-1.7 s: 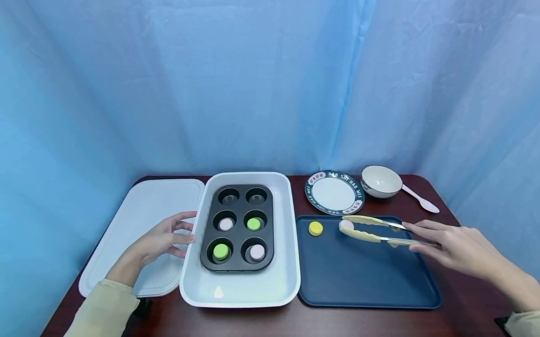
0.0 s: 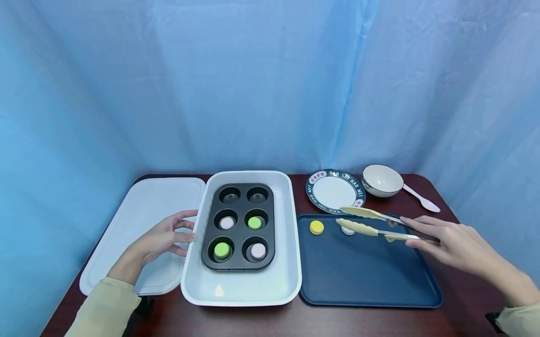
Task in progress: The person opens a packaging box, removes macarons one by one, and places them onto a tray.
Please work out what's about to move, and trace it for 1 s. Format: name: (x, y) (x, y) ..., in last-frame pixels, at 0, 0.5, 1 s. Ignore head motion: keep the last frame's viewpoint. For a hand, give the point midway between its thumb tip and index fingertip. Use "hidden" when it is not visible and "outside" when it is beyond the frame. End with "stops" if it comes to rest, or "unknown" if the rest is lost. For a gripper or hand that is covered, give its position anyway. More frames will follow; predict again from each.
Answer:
metal tongs with yellow tips: (393, 227) (338, 215) (288, 209)
right hand: (404, 231) (354, 218) (305, 209)

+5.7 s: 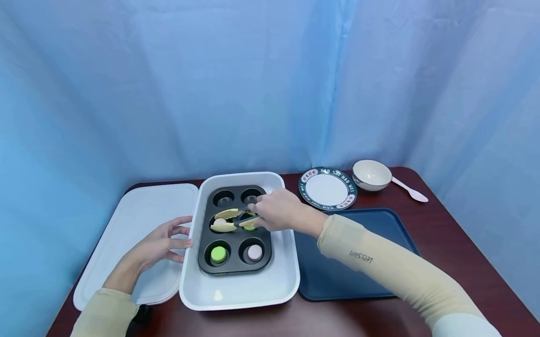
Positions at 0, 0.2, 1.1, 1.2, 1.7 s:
metal tongs with yellow tips: (242, 218) (243, 218) (247, 218) (247, 218) (263, 203)
pale pink macaron: (220, 222) (220, 222) (218, 221) (218, 221) (225, 206)
right hand: (256, 217) (256, 217) (259, 217) (259, 216) (275, 206)

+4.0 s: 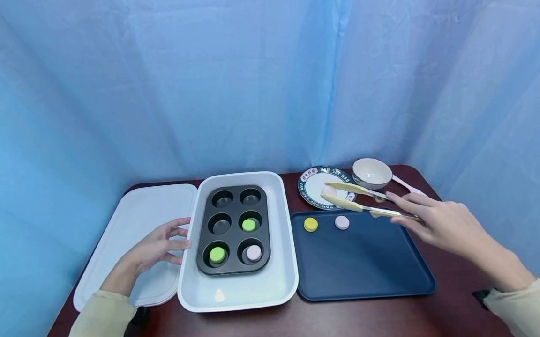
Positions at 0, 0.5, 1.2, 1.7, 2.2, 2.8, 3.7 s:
metal tongs with yellow tips: hidden (408, 222) (418, 231) (421, 230) (419, 228) (379, 207) (300, 207)
pale pink macaron: hidden (361, 211) (371, 219) (372, 220) (371, 222) (371, 222) hidden

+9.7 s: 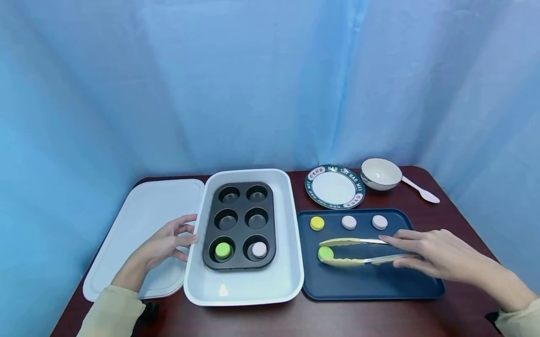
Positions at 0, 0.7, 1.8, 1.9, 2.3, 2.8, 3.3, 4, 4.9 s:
metal tongs with yellow tips: (375, 251) (377, 244) (325, 224) (317, 223) (287, 221) (264, 226) (257, 230) (247, 238) (243, 242)
right hand: (390, 250) (394, 245) (341, 225) (333, 224) (305, 220) (277, 224) (269, 228) (262, 235) (260, 242)

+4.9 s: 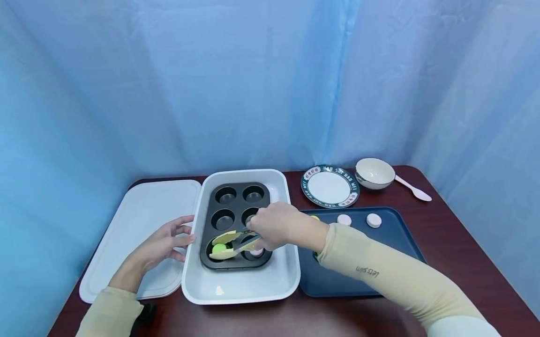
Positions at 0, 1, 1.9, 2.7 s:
metal tongs with yellow tips: (240, 242) (242, 242) (254, 232) (287, 219)
green macaron: (219, 249) (218, 250) (222, 242) (244, 227)
right hand: (257, 241) (257, 237) (267, 229) (299, 219)

